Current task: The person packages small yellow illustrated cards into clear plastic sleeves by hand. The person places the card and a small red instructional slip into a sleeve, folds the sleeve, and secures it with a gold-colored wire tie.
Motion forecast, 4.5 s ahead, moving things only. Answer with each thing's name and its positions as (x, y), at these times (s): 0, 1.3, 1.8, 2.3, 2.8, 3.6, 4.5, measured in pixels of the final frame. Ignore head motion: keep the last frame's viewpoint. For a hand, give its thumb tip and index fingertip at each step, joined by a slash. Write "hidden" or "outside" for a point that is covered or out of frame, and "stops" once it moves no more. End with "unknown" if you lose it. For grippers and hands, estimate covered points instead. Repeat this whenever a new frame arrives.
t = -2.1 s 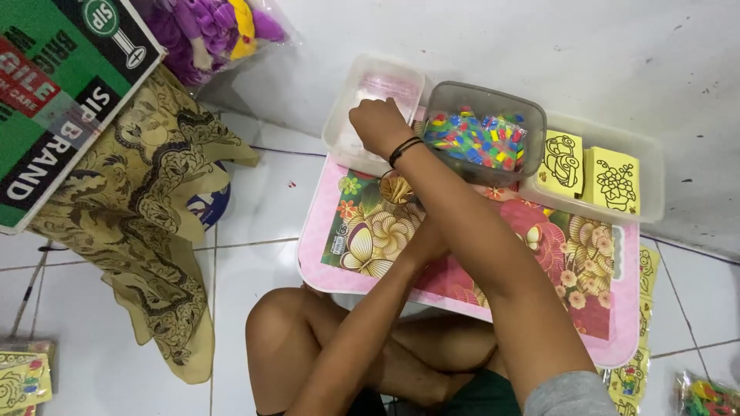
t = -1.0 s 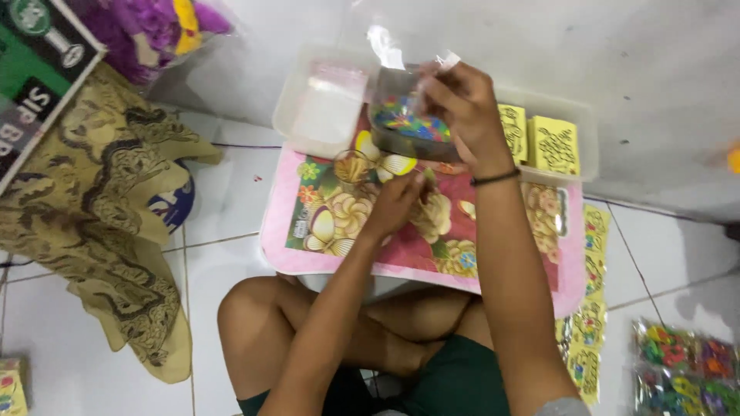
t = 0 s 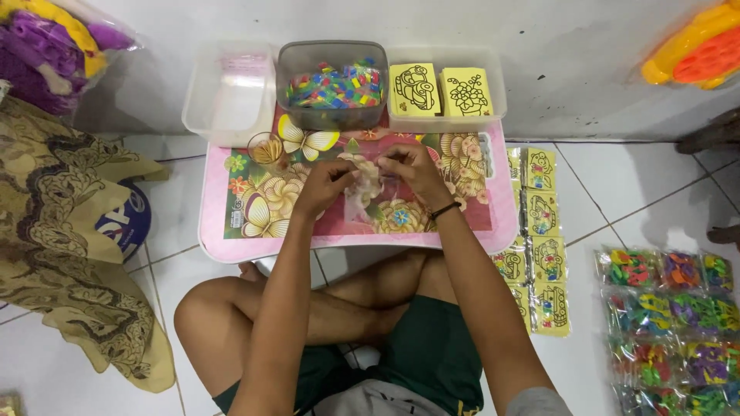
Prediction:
clear plastic sleeve: (364, 185) (368, 161) (377, 168) (369, 169) (367, 183) (365, 177) (373, 166)
left hand: (358, 176)/(358, 185) (349, 157)/(353, 171) (352, 168)/(366, 159) (360, 173)/(366, 172) (366, 170)/(362, 178) (361, 171)/(358, 170) (367, 164)/(366, 175)
right hand: (376, 162)/(376, 160) (389, 148)/(402, 138) (395, 147)/(392, 149) (390, 150)/(388, 148) (380, 162)/(379, 160) (406, 140)/(403, 134) (468, 118)/(457, 76)

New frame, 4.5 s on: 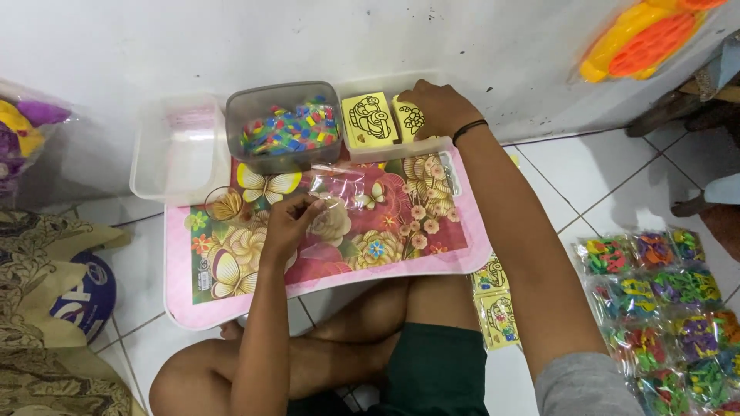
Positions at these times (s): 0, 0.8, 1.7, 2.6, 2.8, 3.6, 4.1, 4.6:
clear plastic sleeve: (332, 203) (324, 212) (315, 231) (313, 233) stops
yellow card with flower drawing: (413, 117) (422, 105) (377, 186) (369, 172) (370, 171) (367, 170) (359, 176) (360, 175)
left hand: (325, 202)/(326, 213) (321, 203)/(323, 212) (318, 208)/(321, 215) (325, 219)/(323, 216) (325, 219)/(320, 217) (325, 220)/(326, 212) stops
right hand: (421, 140)/(403, 102) (416, 97)/(423, 86) (393, 165)/(393, 165) (394, 162)/(395, 154) (388, 162)/(403, 137) (384, 170)/(388, 173) (375, 175)/(380, 179) (378, 170)/(384, 176)

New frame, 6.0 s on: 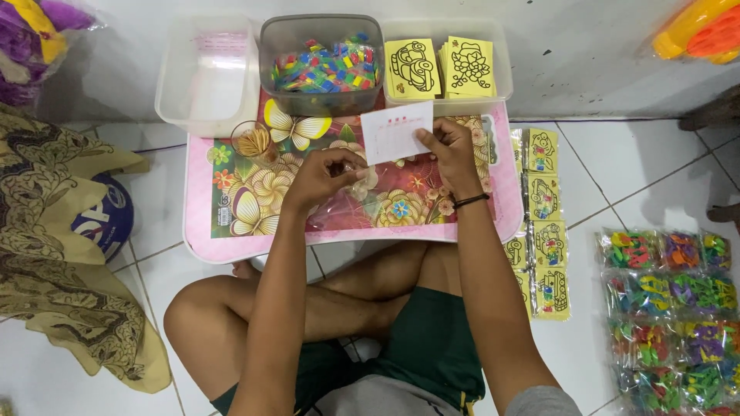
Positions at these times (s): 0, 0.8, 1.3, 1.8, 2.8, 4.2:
clear plastic sleeve: (347, 191) (347, 191) (349, 191) (352, 192) (347, 150) (371, 145)
yellow card with flower drawing: (397, 132) (393, 137) (394, 145) (393, 164) (400, 138) (373, 145)
left hand: (363, 178)/(363, 170) (362, 179)/(365, 169) (358, 164)/(360, 168) (361, 172)/(363, 175) (292, 130)/(346, 128) (363, 162)/(358, 163)
right hand: (417, 130)/(423, 138) (415, 132)/(420, 140) (413, 133)/(408, 131) (403, 172)/(395, 145) (429, 151)/(408, 127) (401, 150)/(410, 132)

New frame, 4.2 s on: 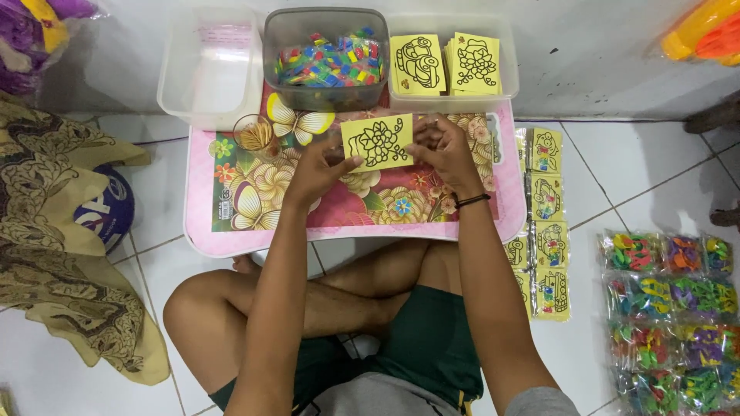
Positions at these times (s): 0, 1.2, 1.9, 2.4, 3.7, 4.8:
clear plastic sleeve: (376, 142) (365, 129) (361, 124) (381, 144) (374, 159) (359, 157)
yellow card with flower drawing: (378, 142) (347, 125) (343, 120) (373, 144) (371, 172) (356, 169)
left hand: (368, 159)/(362, 160) (350, 147)/(347, 144) (343, 143)/(341, 135) (366, 169)/(352, 179) (361, 170)/(343, 178) (354, 166)/(332, 174)
right hand: (406, 148)/(415, 130) (436, 130)/(425, 122) (423, 131)/(444, 108) (411, 145)/(411, 139) (397, 153)/(400, 142) (335, 68)/(332, 59)

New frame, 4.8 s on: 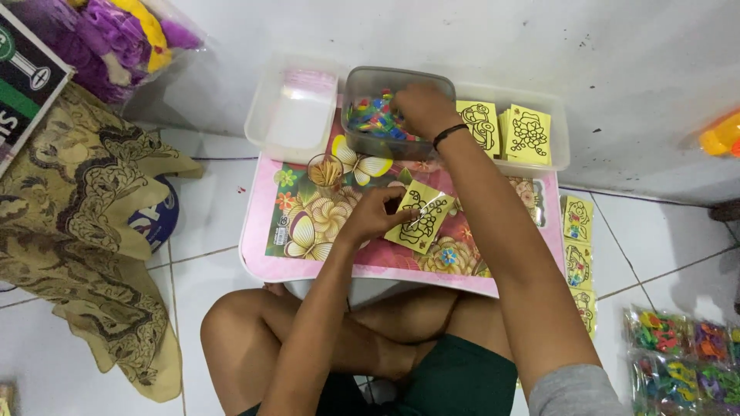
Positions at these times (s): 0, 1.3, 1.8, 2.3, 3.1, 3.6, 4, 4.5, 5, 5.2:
clear plastic sleeve: (423, 206) (426, 206) (430, 213) (426, 214) (424, 197) (427, 205) (428, 205) (424, 201) (388, 178) (426, 181)
yellow card with flower drawing: (419, 216) (419, 218) (423, 223) (420, 223) (415, 196) (417, 203) (418, 203) (414, 198) (376, 175) (422, 181)
small packet of multicolored pieces: hidden (473, 143) (454, 165) (425, 194) (413, 186) (414, 192) (414, 192) (410, 186) (415, 176) (417, 172)
left hand: (417, 213)/(394, 217) (418, 218)/(405, 215) (418, 219)/(405, 220) (417, 210)/(400, 219) (376, 179)/(392, 194) (406, 193)/(395, 211) (402, 193)/(394, 212) (394, 186)/(401, 200) (382, 184)/(387, 177) (380, 184)/(385, 178)
right hand: (403, 120)/(401, 111) (492, 142)/(488, 130) (473, 157)/(465, 145) (442, 181)/(435, 174) (438, 191)/(443, 180) (420, 199)/(426, 191) (422, 201)/(429, 194) (435, 182)/(437, 183) (377, 184)/(366, 163) (335, 189)/(335, 179)

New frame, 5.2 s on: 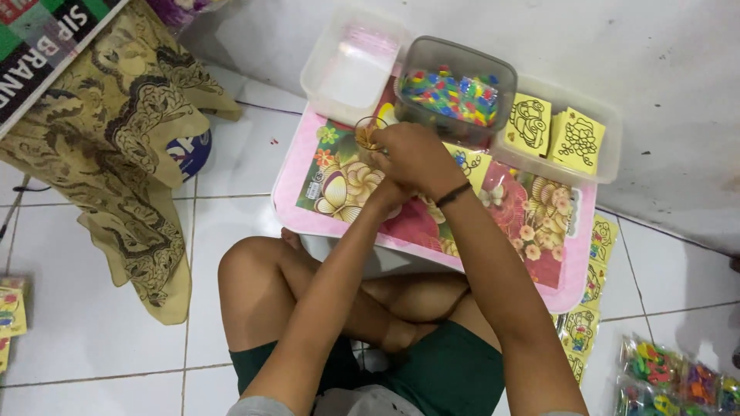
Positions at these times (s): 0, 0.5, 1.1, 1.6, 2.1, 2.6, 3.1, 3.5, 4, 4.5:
clear plastic sleeve: (465, 170) (472, 171) (458, 173) (458, 170) (461, 168) (457, 167) (455, 164) (455, 165) (483, 168) (465, 173)
yellow card with flower drawing: (461, 169) (467, 169) (449, 170) (444, 165) (450, 165) (446, 164) (446, 162) (444, 162) (472, 169) (458, 183)
small packet of multicolored pieces: (458, 159) (453, 159) (447, 159) (439, 154) (446, 154) (442, 151) (440, 151) (440, 152) (467, 163) (449, 185)
thin gold-colored stick: hidden (374, 140) (418, 125) (522, 176) (496, 176) hidden hidden hidden hidden hidden
left hand: (418, 164)/(424, 159) (425, 164)/(431, 167) (432, 157)/(438, 166) (425, 146)/(430, 163) (438, 146)/(443, 165) (434, 156)/(432, 162) (435, 163)/(436, 158) (434, 163)/(436, 158) (448, 176)/(443, 183) (443, 171)/(444, 171)
right hand: (378, 158)/(379, 148) (380, 148)/(375, 149) (439, 122)/(438, 120) (542, 194)/(542, 191) (494, 182)/(492, 177) (465, 175)/(471, 166) (509, 169)/(474, 169) (464, 182)/(467, 175) (511, 169)/(538, 166) (477, 177)/(483, 161)

